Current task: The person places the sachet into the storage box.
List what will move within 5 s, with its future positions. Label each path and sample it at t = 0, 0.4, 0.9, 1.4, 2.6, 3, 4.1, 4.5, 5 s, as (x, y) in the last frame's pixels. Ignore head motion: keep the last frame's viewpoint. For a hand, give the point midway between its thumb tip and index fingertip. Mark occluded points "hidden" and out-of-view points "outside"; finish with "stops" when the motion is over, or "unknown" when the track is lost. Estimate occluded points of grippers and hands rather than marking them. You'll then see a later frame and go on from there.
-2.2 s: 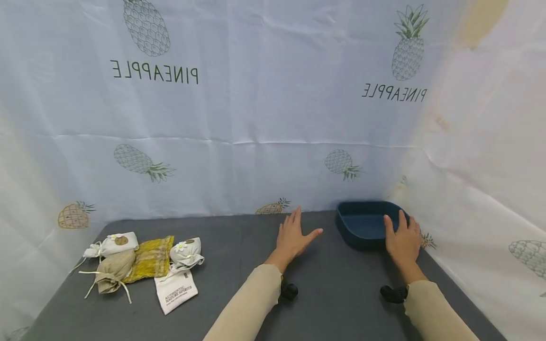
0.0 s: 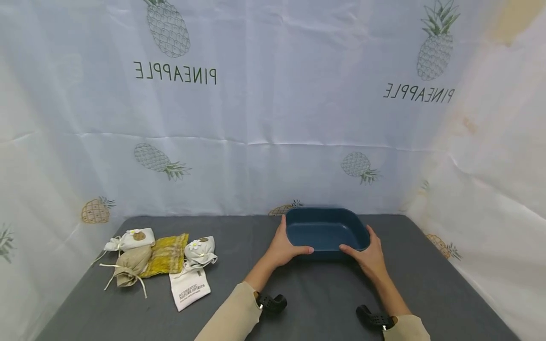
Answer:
dark blue storage box: (327, 233) (299, 228) (274, 225) hidden (275, 225) stops
crumpled white sachet with gold emblem: (200, 251) (200, 251) (200, 251) hidden (208, 244) (207, 241) (256, 205) (262, 206) (263, 214)
left hand: (297, 232) (269, 230) (245, 227) (229, 225) (217, 245) (212, 245) (264, 207) (269, 208) (269, 220)

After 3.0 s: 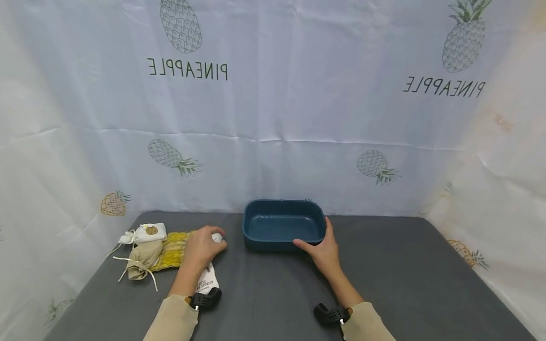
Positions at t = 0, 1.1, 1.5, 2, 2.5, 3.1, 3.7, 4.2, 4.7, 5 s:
crumpled white sachet with gold emblem: (217, 238) (266, 203) (273, 205) (274, 214) (274, 218) (273, 226) (266, 225) stops
left hand: (221, 242) (274, 206) (280, 207) (279, 220) (279, 224) (279, 217) (235, 238) (216, 263) (213, 278) (215, 279)

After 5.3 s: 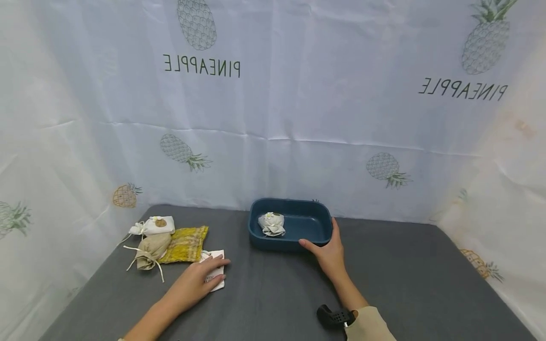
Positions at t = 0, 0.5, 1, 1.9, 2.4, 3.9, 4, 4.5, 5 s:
flat white sachet with printed text: (213, 271) (225, 267) (227, 265) (225, 269) (219, 255) (273, 220) (274, 222) (279, 232) (278, 232)
left hand: (225, 274) (240, 270) (234, 271) (231, 268) (225, 260) (275, 221) (276, 223) (276, 233) (274, 231)

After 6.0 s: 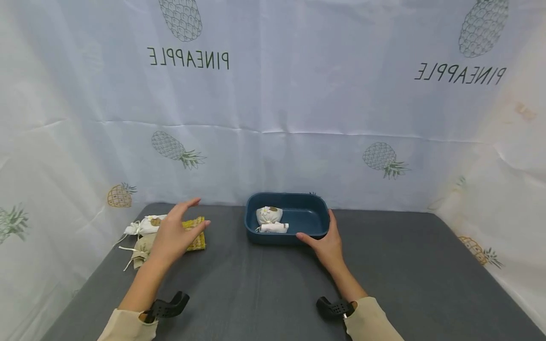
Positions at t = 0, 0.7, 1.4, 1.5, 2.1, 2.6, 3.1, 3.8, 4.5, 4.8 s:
yellow plaid sachet: (194, 233) (191, 232) (196, 237) (196, 237) (197, 238) (197, 240) (197, 240) (207, 226) (269, 210) (277, 216)
left hand: (203, 213) (200, 227) (206, 234) (206, 235) (207, 237) (207, 240) (207, 240) (219, 225) (281, 210) (289, 217)

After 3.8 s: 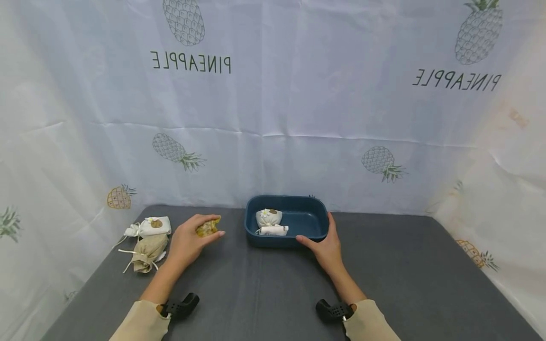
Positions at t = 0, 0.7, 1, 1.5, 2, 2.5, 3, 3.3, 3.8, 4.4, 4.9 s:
yellow plaid sachet: (207, 227) (269, 211) (277, 218) (277, 228) (278, 226) (276, 224) (274, 223) (274, 222) (273, 222) stops
left hand: (220, 226) (281, 213) (288, 220) (289, 222) (287, 220) (281, 224) (276, 230) (277, 229) (271, 227) (216, 223) (178, 225)

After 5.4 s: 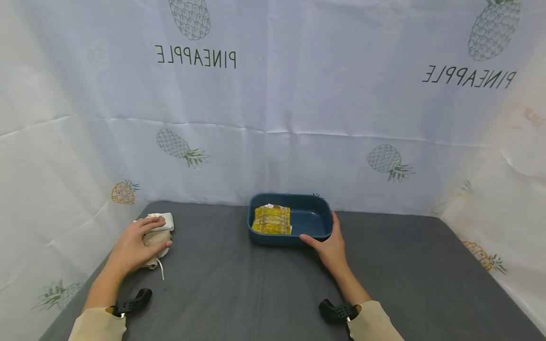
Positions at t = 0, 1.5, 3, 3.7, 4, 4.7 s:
beige drawstring sachet: (154, 242) (195, 242) (207, 239) (251, 215) (273, 198) (301, 199)
left hand: (164, 236) (203, 242) (216, 241) (261, 216) (283, 201) (308, 201)

